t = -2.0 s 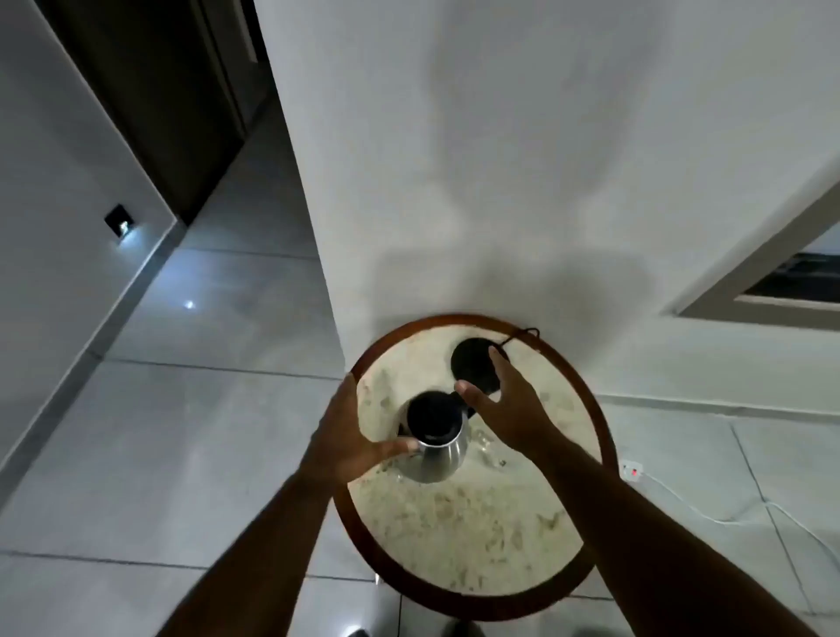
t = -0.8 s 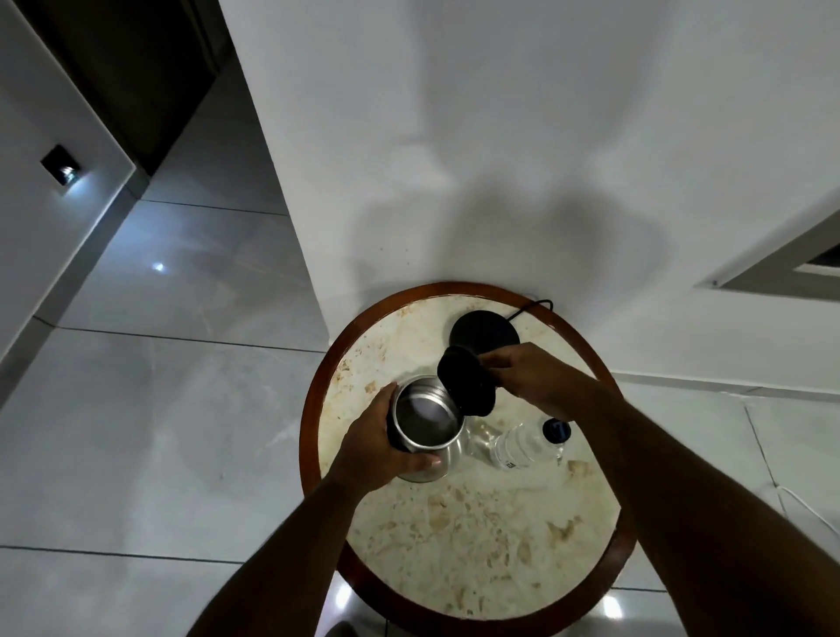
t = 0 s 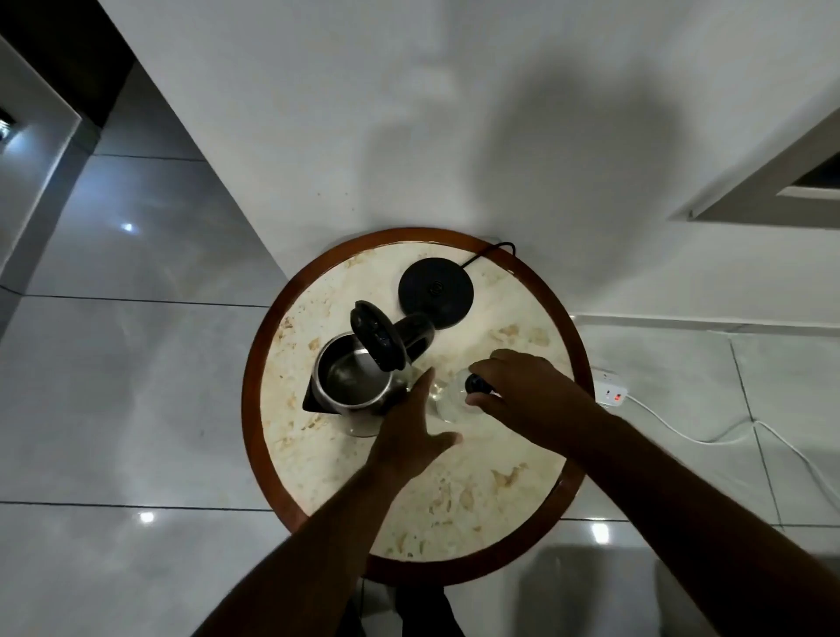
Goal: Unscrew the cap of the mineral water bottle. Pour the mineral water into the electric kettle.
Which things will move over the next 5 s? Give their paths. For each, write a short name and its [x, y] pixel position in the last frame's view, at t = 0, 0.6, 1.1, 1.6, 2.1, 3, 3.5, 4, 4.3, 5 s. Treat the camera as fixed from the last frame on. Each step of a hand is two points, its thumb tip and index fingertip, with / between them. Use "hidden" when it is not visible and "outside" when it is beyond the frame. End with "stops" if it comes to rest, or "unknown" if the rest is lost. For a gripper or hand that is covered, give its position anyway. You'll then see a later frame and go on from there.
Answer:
clear plastic water bottle: [458, 397] [467, 399] [474, 401] [478, 399] [477, 399] [417, 428] [419, 480] [431, 471] [434, 467] [407, 442]
dark blue bottle cap: [476, 385] [482, 391] [494, 391] [547, 368] [518, 411] stops
left hand: [464, 435]/[432, 368] [484, 420]/[476, 387] [490, 425]/[484, 384] [491, 433]/[490, 384] [488, 437]/[485, 384] [374, 417]/[327, 338] [364, 413]/[337, 335] stops
right hand: [463, 390]/[469, 370] [483, 391]/[479, 377] [482, 413]/[471, 356] [544, 375]/[533, 356] [519, 422]/[517, 405] [406, 454]/[418, 422] [393, 478]/[413, 467] [402, 467]/[423, 466] [408, 461]/[423, 464] [408, 479]/[406, 426]

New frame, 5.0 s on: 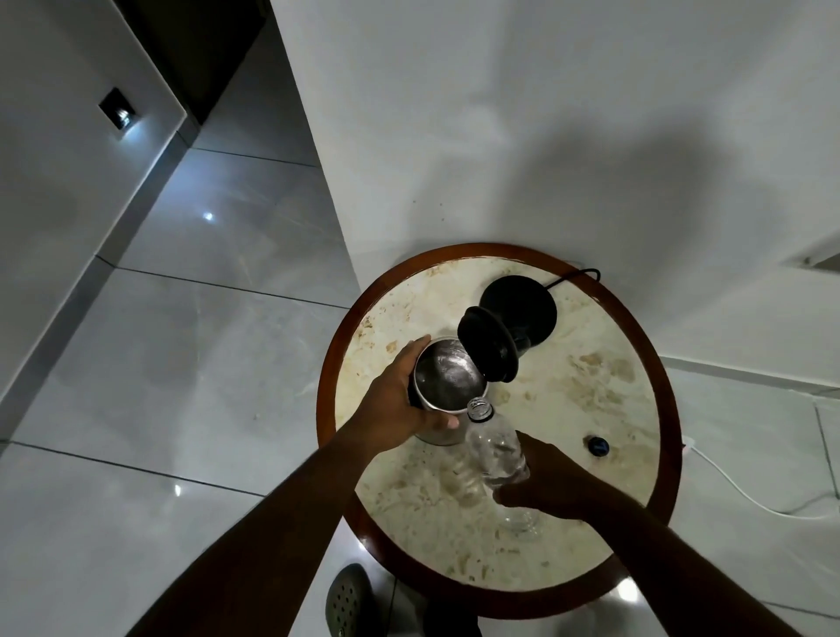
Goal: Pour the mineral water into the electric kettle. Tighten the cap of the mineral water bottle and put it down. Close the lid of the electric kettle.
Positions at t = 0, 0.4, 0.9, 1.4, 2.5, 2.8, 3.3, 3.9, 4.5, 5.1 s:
stainless steel electric kettle with black lid: [451, 381] [451, 381] [451, 381] [451, 381] [451, 381] [451, 381] [451, 381] [451, 381] [448, 391] [474, 388]
clear plastic water bottle: [500, 460] [513, 439] [555, 450] [555, 453] [563, 449] [559, 449] [596, 453] [595, 461] stops
dark blue bottle cap: [597, 447] [597, 447] [597, 447] [600, 449] [609, 449] [602, 448] [654, 456] stops
left hand: [458, 423]/[438, 341] [457, 415]/[403, 381] [610, 479]/[602, 414] [605, 488]/[616, 430] [602, 485]/[599, 431] [595, 475]/[600, 434] [649, 494]/[650, 436] [492, 437]/[461, 437] [458, 420]/[430, 346] [491, 417]/[466, 323]
right hand: [494, 499]/[488, 443] [499, 480]/[511, 436] [551, 464]/[572, 427] [606, 464]/[615, 430] [592, 446]/[610, 427] [591, 465]/[605, 440] [644, 460]/[649, 425] [592, 338]/[598, 326] [446, 376]/[473, 347] [515, 363]/[516, 348]

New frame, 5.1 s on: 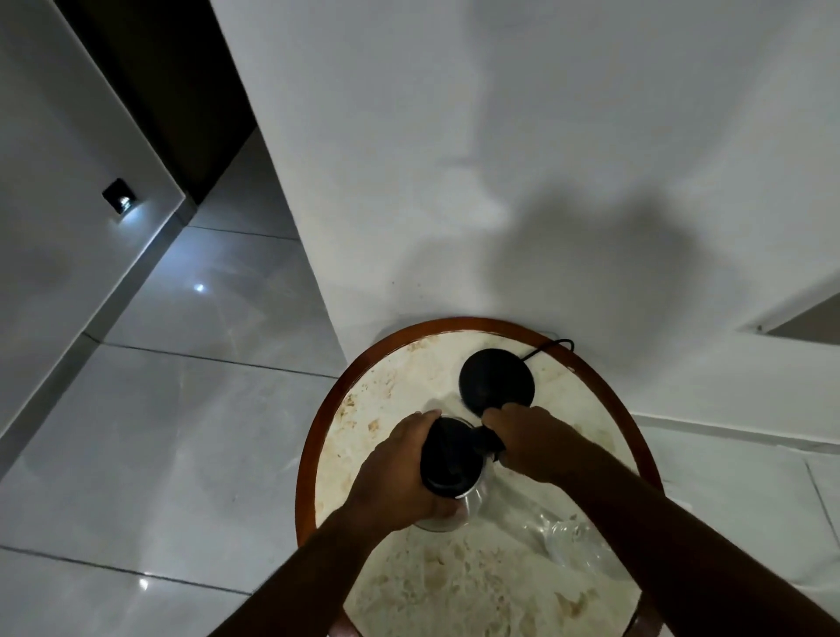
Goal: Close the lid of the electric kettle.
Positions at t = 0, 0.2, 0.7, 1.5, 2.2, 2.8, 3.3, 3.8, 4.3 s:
stainless steel electric kettle with black lid: [454, 470] [499, 409] [530, 361] [514, 367] stops
left hand: [469, 506]/[442, 406] [513, 444]/[502, 351] [537, 376]/[545, 305] [519, 383]/[514, 308] [526, 360]/[506, 306] [519, 371]/[502, 318] stops
right hand: [492, 444]/[492, 428] [538, 403]/[539, 380] [581, 364]/[581, 345] [574, 362]/[583, 354] [565, 374]/[588, 328] [560, 373]/[581, 341] [559, 374]/[583, 337] [555, 380]/[586, 339] [554, 380]/[585, 337]

